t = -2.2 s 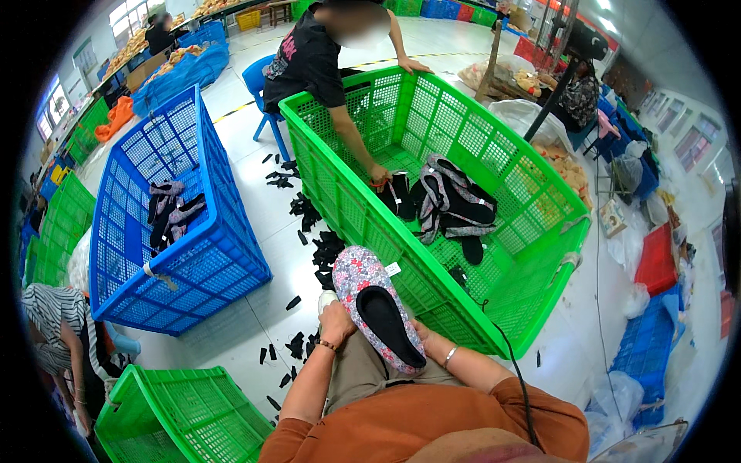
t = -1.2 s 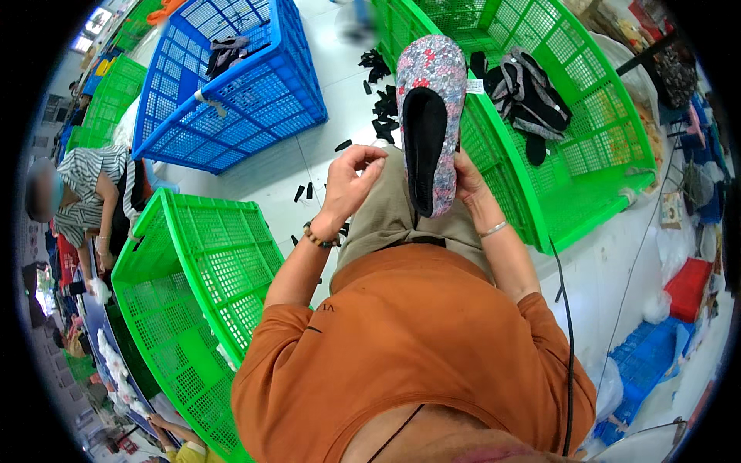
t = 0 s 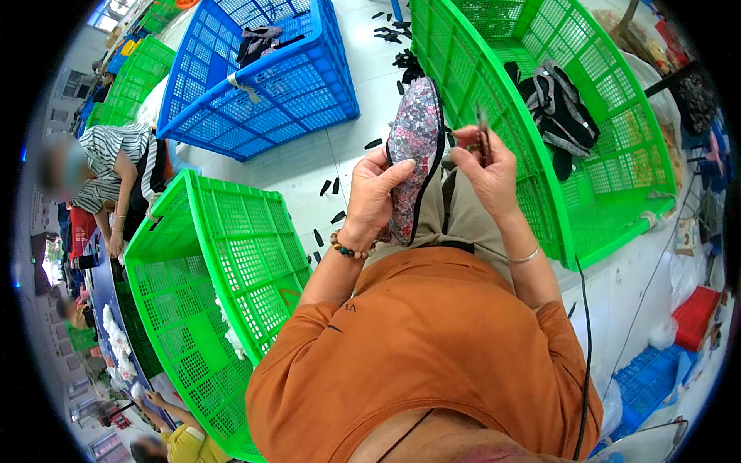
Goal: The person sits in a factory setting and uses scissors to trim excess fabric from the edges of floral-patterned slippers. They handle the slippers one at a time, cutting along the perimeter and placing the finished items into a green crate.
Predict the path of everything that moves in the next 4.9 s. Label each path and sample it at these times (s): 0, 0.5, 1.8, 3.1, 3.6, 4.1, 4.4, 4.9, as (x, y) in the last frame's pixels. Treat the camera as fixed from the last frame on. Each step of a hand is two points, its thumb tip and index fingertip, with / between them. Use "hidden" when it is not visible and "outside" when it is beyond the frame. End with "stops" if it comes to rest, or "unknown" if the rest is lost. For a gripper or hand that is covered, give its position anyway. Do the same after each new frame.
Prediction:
floral slipper: (415, 156) (417, 165) (396, 142) (389, 142) (390, 144) (374, 139) (424, 157) (419, 176)
red-handled scissors: (483, 137) (477, 130) (485, 158) (483, 169) (500, 150) (499, 147) (485, 146) (496, 150)
left hand: (411, 164)/(413, 149) (403, 160)/(417, 146) (403, 149)/(393, 133) (410, 159)/(400, 141) (419, 163)/(412, 148) (427, 197)/(417, 189) (436, 212)/(427, 212) (417, 213)/(417, 213)
right hand: (452, 149)/(456, 141) (449, 142)/(456, 144) (464, 167)/(479, 145) (476, 183)/(496, 175) (497, 155)/(507, 162) (485, 153)/(486, 152) (455, 158)/(483, 114) (487, 152)/(494, 147)

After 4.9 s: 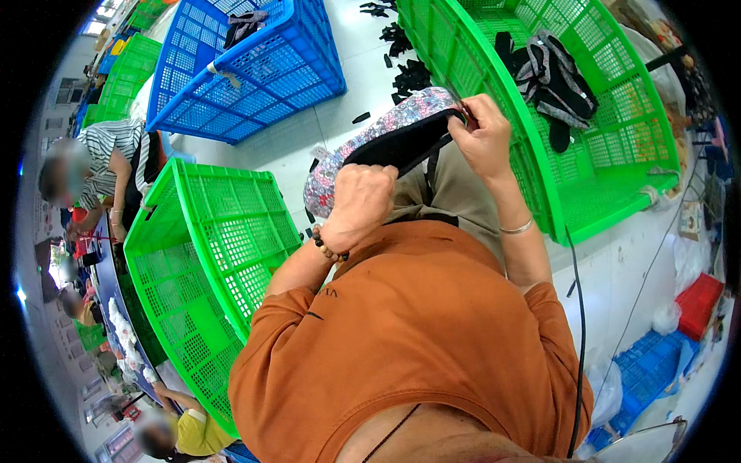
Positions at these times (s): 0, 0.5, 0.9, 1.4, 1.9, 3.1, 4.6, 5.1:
floral slipper: (382, 145) (372, 137) (368, 146) (371, 151) (383, 135) (369, 214) stops
red-handled scissors: (465, 113) (445, 122) (422, 138) (463, 101) (421, 129) (433, 124) (416, 161) (412, 156)
left hand: (384, 184)/(384, 184) (426, 160)/(425, 137) (416, 152)/(412, 147) (412, 156)/(409, 147) (414, 162)/(429, 120) (384, 161)/(400, 156) (389, 151)/(397, 147) (384, 147)/(393, 145)
right hand: (455, 116)/(463, 110) (424, 133)/(439, 132) (404, 148)/(419, 135) (431, 114)/(438, 112) (420, 148)/(434, 106) (423, 150)/(421, 143) (420, 176)/(442, 176) (414, 166)/(435, 171)

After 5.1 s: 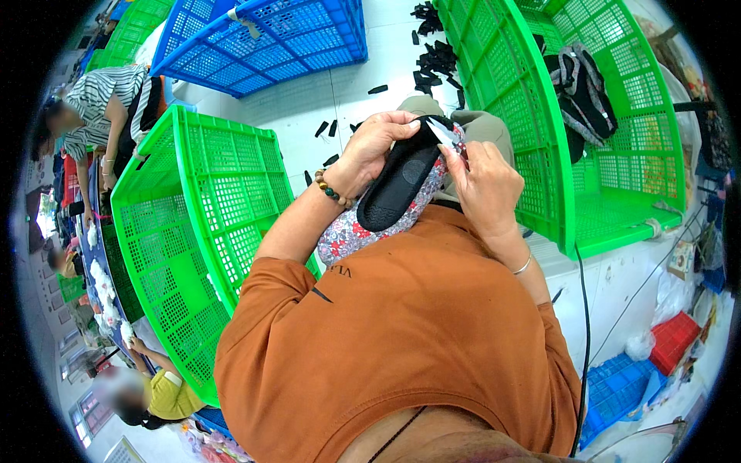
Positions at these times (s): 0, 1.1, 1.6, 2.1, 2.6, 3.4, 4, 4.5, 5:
floral slipper: (393, 190) (394, 186) (392, 189) (390, 179) (393, 175) (399, 172) (396, 182) (397, 177) (398, 175)
red-handled scissors: (449, 139) (477, 110) (437, 88) (444, 105) (485, 121) (490, 101) (445, 107) (474, 134) (462, 149)
left hand: (418, 124)/(427, 123) (412, 120)/(420, 116) (419, 123)/(422, 117) (409, 114)/(413, 110) (405, 116)/(407, 105) (410, 119)/(412, 109) (419, 122)/(421, 109) (416, 117)/(414, 105) (410, 109)/(405, 98)
right hand: (450, 150)/(470, 160) (460, 127)/(481, 135) (435, 94)/(440, 91) (430, 122)/(446, 101) (458, 133)/(472, 121) (483, 119)/(504, 129) (444, 114)/(456, 109) (453, 138)/(474, 128) (457, 154)/(474, 152)

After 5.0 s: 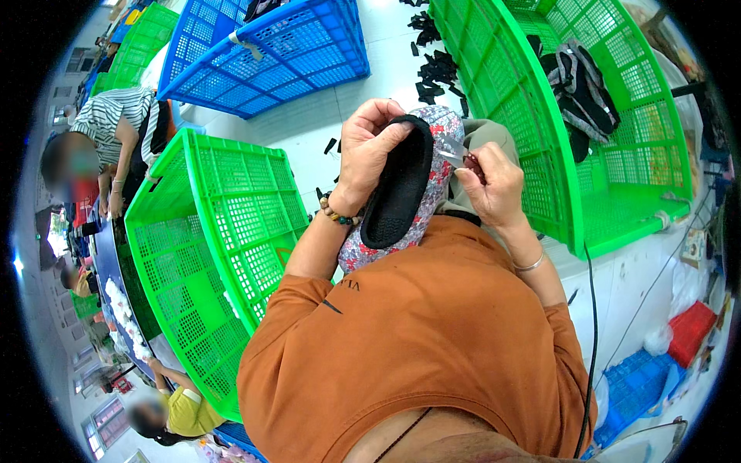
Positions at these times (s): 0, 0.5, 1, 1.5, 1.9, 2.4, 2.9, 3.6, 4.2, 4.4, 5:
floral slipper: (402, 191) (401, 192) (402, 194) (396, 201) (394, 202) (396, 202) (392, 205) (392, 201) (391, 199) (393, 197) (426, 129)
red-handled scissors: (462, 162) (455, 154) (455, 157) (437, 134) (460, 115) (473, 119) (441, 133) (456, 134) (435, 144) (457, 110) (459, 74)
left hand: (408, 127)/(403, 117) (410, 128)/(403, 117) (410, 129)/(404, 117) (414, 129)/(417, 120) (413, 139)/(421, 140) (409, 140)/(432, 118) (409, 132)/(423, 122) (424, 134)/(434, 135) (431, 132)/(440, 136) (432, 132)/(439, 138) (407, 79)/(400, 75)
right hand: (456, 167)/(474, 163) (445, 165)/(467, 162) (446, 165)/(467, 166) (434, 150)/(448, 115) (447, 149)/(441, 120) (457, 154)/(452, 127) (426, 162)/(450, 131) (439, 167)/(439, 132) (433, 160)/(438, 138) (450, 139)/(452, 135) (439, 97)/(448, 87)

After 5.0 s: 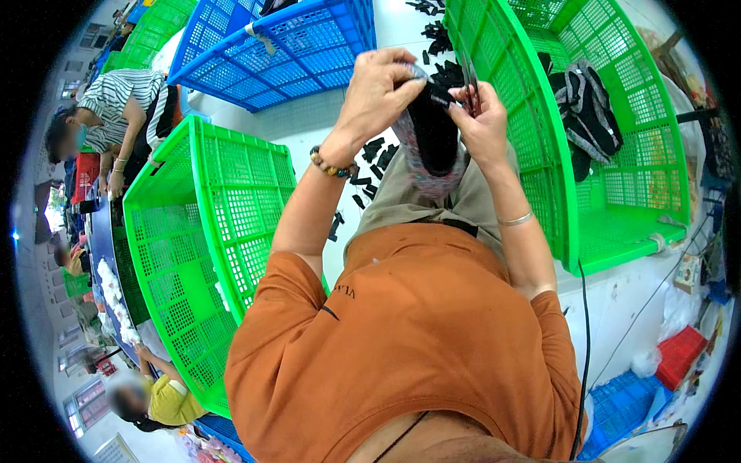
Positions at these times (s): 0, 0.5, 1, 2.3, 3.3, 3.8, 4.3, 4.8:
floral slipper: (433, 134) (432, 180) (429, 182) (426, 180) (426, 173) (410, 157) (387, 144) outside
red-handled scissors: (470, 83) (467, 139) (456, 170) (439, 156) (447, 126) (479, 153) (509, 134) (512, 181)
left hand: (419, 84)/(412, 80) (417, 153)/(419, 155) (415, 154)/(420, 156) (409, 148)/(413, 151) (390, 131)/(397, 135) (341, 126)/(354, 123) (316, 150)/(322, 153) (263, 31)/(269, 23)
right hand: (448, 105)/(458, 95) (445, 166)/(450, 154) (453, 181)/(471, 170) (440, 166)/(453, 166) (439, 147)/(439, 140) (472, 163)/(476, 156) (494, 138)/(493, 139) (503, 182)/(503, 181)

